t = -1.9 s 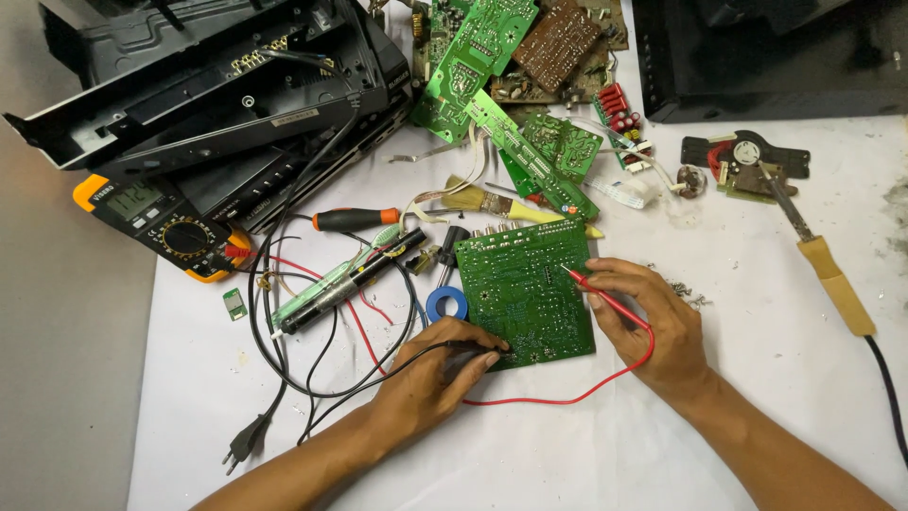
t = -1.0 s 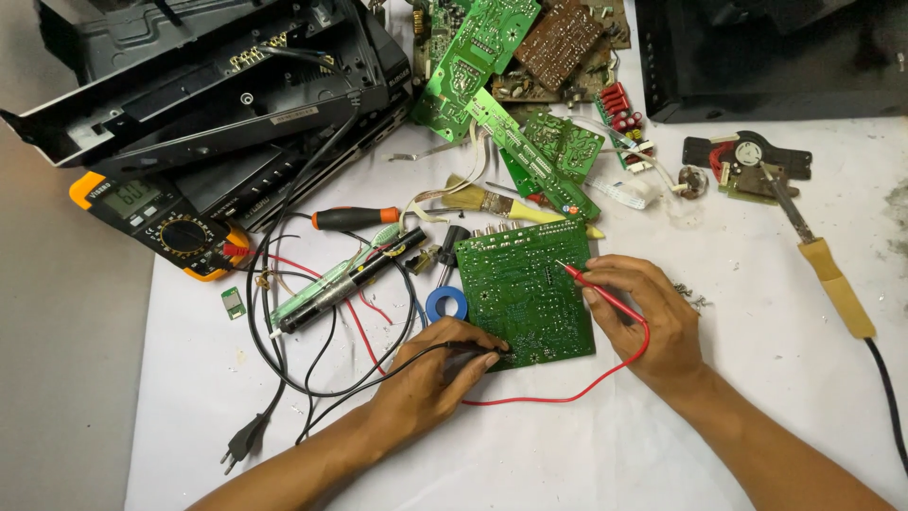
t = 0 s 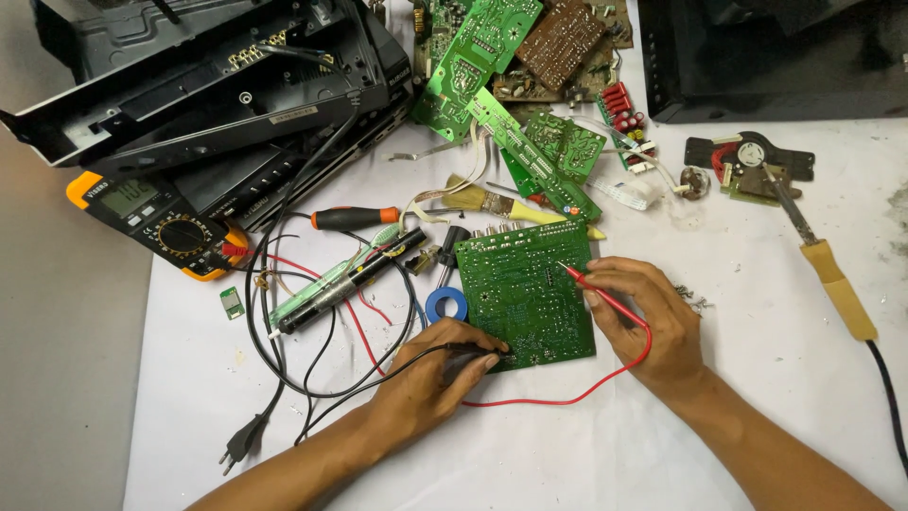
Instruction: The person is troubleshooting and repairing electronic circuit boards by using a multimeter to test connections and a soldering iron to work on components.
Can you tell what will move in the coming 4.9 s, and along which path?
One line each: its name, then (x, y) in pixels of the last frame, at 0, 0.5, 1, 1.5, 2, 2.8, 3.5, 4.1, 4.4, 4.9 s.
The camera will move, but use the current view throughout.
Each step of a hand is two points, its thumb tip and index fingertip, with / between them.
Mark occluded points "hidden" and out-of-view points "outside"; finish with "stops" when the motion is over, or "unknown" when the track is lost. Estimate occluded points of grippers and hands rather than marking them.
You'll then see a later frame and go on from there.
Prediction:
red multimeter probe: (602, 294) (593, 292) (594, 293) (613, 293) (608, 292) (618, 292) stops
right hand: (591, 291)/(590, 279) (584, 291)/(582, 278) (585, 290)/(582, 279) (606, 286)/(604, 278) (599, 288)/(600, 278) (612, 284)/(613, 280) stops

